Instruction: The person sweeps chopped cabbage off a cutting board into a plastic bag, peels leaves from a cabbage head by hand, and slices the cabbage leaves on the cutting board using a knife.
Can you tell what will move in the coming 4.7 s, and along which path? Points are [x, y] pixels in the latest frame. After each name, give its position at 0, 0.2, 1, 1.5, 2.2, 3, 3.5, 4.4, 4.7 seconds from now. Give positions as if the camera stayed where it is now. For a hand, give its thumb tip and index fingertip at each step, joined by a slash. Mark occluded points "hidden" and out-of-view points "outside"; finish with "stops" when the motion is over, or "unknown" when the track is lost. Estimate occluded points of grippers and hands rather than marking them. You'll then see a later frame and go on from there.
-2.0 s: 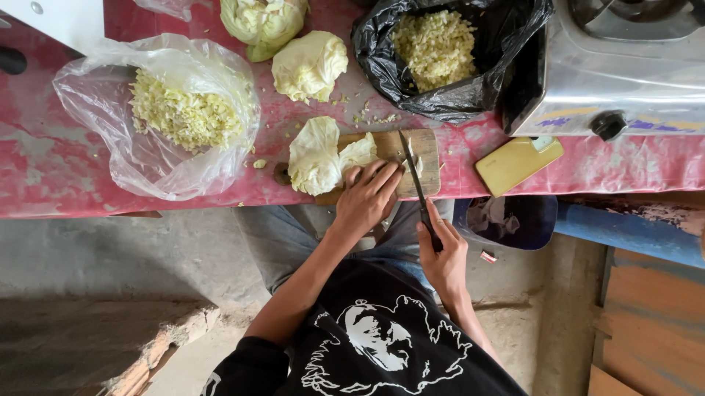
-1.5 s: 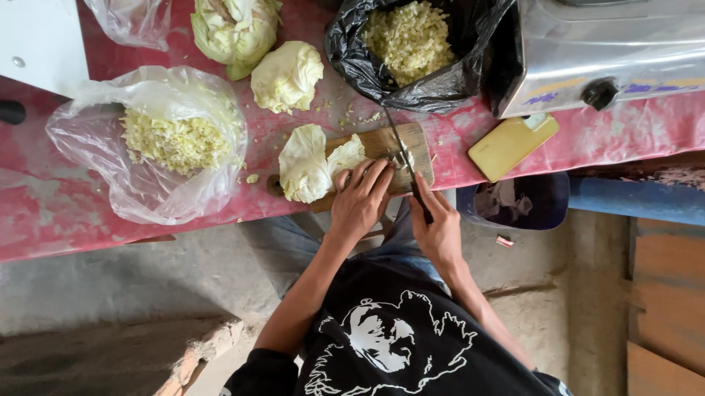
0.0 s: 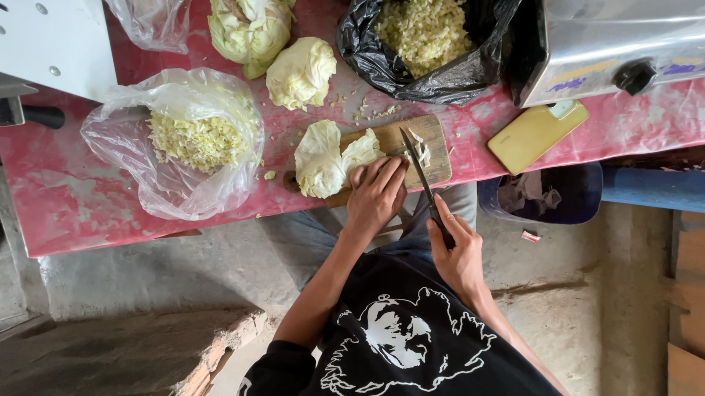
black-handled kitchen knife: [426, 189] [425, 187] [424, 194] [416, 189] [402, 181] [421, 180] [410, 187] [416, 179] [409, 188]
left hand: [401, 179]/[404, 163] [402, 180]/[403, 166] [365, 160]/[360, 140] [378, 171]/[378, 152] [380, 172]/[379, 160] stops
right hand: [430, 223]/[438, 195] [429, 219]/[435, 190] [429, 226]/[436, 198] [422, 221]/[428, 192] [410, 217]/[413, 187] [422, 214]/[430, 184] [415, 221]/[422, 192] [418, 213]/[425, 183] [414, 224]/[421, 192]

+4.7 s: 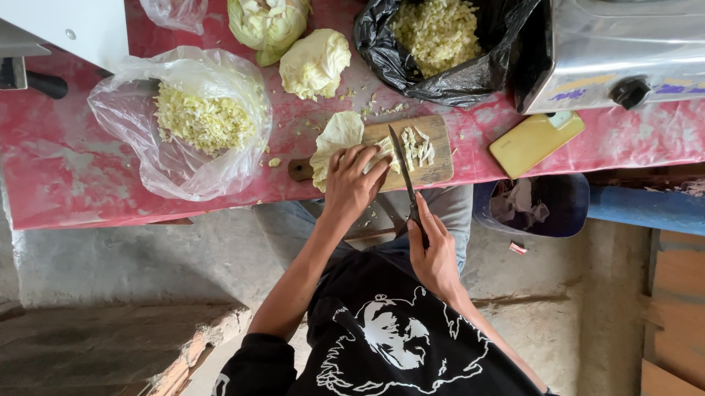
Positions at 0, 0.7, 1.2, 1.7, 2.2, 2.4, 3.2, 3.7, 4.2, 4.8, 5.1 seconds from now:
black-handled kitchen knife: [409, 187] [398, 176] [411, 179] [405, 185] [397, 177] [399, 183] [400, 189] [393, 182] [394, 183] [414, 174] [413, 183]
right hand: [412, 222]/[420, 192] [404, 211]/[410, 180] [412, 212]/[421, 183] [409, 219]/[416, 190] [402, 211]/[407, 181] [405, 216]/[410, 187] [407, 224]/[412, 194] [403, 221]/[405, 190] [402, 218]/[406, 188] [415, 204]/[416, 185] [413, 212]/[413, 205]

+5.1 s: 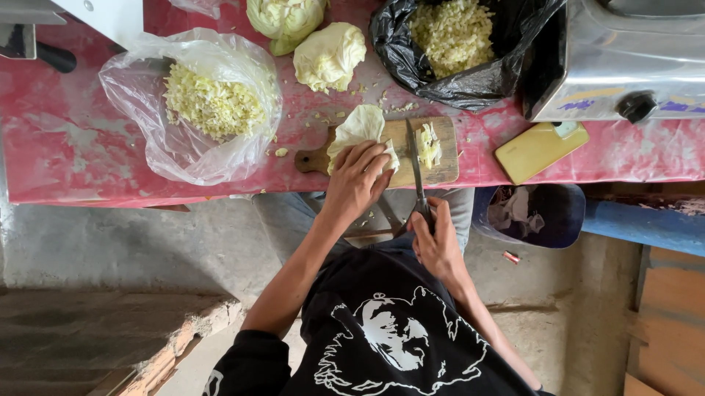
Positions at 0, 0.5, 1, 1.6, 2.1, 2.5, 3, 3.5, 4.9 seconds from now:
black-handled kitchen knife: [419, 184] [405, 192] [398, 183] [396, 178] [404, 179] [397, 189] [393, 188] [394, 189] [387, 184]
left hand: [389, 170]/[388, 157] [381, 170]/[382, 151] [384, 170]/[382, 151] [382, 169]/[378, 151] [379, 171]/[379, 143] [379, 169]/[376, 152] stops
right hand: [417, 213]/[417, 207] [409, 218]/[403, 227] [397, 212]/[402, 218] [397, 206]/[401, 210] [408, 204]/[406, 222] [403, 216]/[399, 233] [395, 219]/[396, 223] [394, 220]/[398, 222] [389, 209]/[391, 216]

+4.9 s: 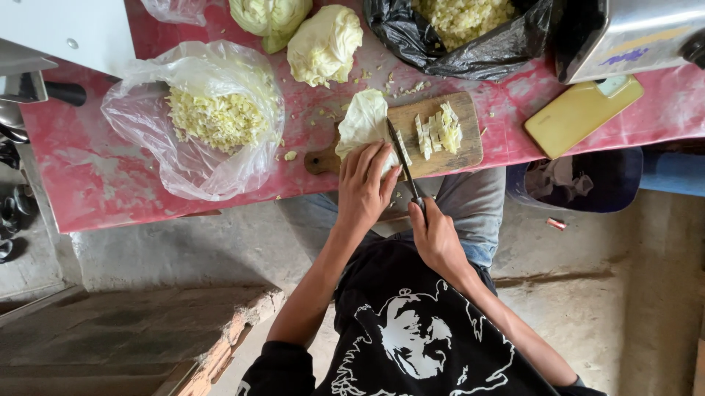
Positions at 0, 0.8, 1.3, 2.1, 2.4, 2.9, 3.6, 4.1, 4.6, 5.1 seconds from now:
black-handled kitchen knife: [409, 177] [413, 187] [412, 188] [404, 180] [423, 173] [420, 179] [421, 170] [423, 168] [417, 174] [417, 172]
stack of pale cabbage leaves: [366, 130] [365, 130] [365, 131] [363, 130] [366, 130] [371, 134] [370, 139] [367, 147] [373, 147] [369, 142]
left hand: [397, 166]/[388, 144] [393, 170]/[386, 145] [394, 170]/[388, 146] [391, 168]/[384, 146] [392, 169]/[387, 145] [394, 178]/[388, 161] [389, 182]/[381, 155] [400, 191]/[385, 165] [387, 158]/[383, 130] [397, 179]/[386, 134]
right hand: [412, 205]/[416, 211] [424, 218]/[420, 238] [419, 216]/[422, 235] [409, 211]/[417, 213] [427, 201]/[429, 215] [424, 207]/[422, 224] [423, 202]/[421, 218] stops

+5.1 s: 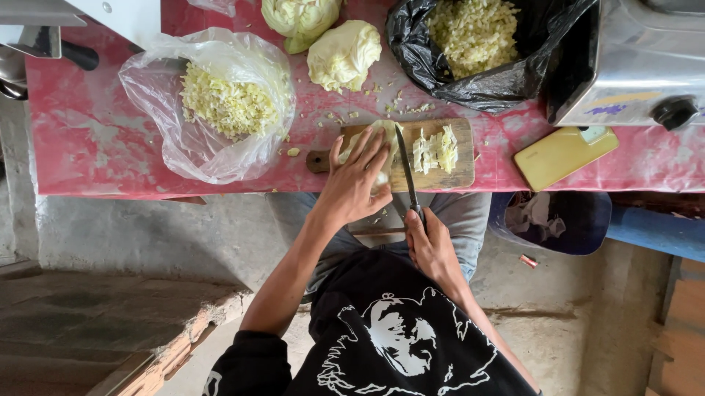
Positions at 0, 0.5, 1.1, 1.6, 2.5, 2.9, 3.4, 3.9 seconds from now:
black-handled kitchen knife: [410, 185] [411, 188] [406, 195] [424, 173] [409, 183] [411, 179] [414, 186] [409, 180]
stack of pale cabbage leaves: [368, 152] [359, 144] [353, 135] [355, 143] [358, 145] stops
left hand: [389, 190]/[384, 147] [363, 178]/[380, 163] [368, 160]/[374, 147] [372, 169]/[378, 156] [376, 175]/[392, 163] [376, 175]/[394, 163] [380, 173]/[387, 162] [383, 175]/[390, 167]
right hand: [412, 211]/[409, 230] [414, 213]/[410, 230] [409, 223]/[411, 242] [423, 199]/[416, 214] [407, 219]/[417, 209] [414, 210]/[418, 208] [416, 215]/[417, 227] [407, 210]/[413, 212]

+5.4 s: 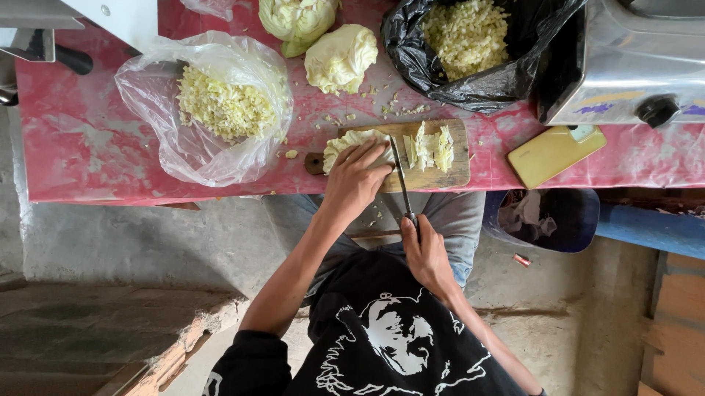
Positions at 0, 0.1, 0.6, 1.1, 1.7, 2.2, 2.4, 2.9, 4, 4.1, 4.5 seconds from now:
black-handled kitchen knife: [403, 191] [404, 191] [404, 181] [405, 182] [404, 177] [399, 171] [399, 172] [400, 177] [403, 188] [403, 187] [398, 170]
right hand: [406, 220]/[409, 232] [406, 220]/[410, 230] [406, 211]/[412, 205] [405, 210]/[408, 213] [405, 203]/[406, 218] [400, 197]/[408, 204] [401, 196]/[406, 205] [405, 206]/[412, 218] [406, 214]/[403, 228] [405, 213]/[405, 229] [400, 196]/[401, 214]

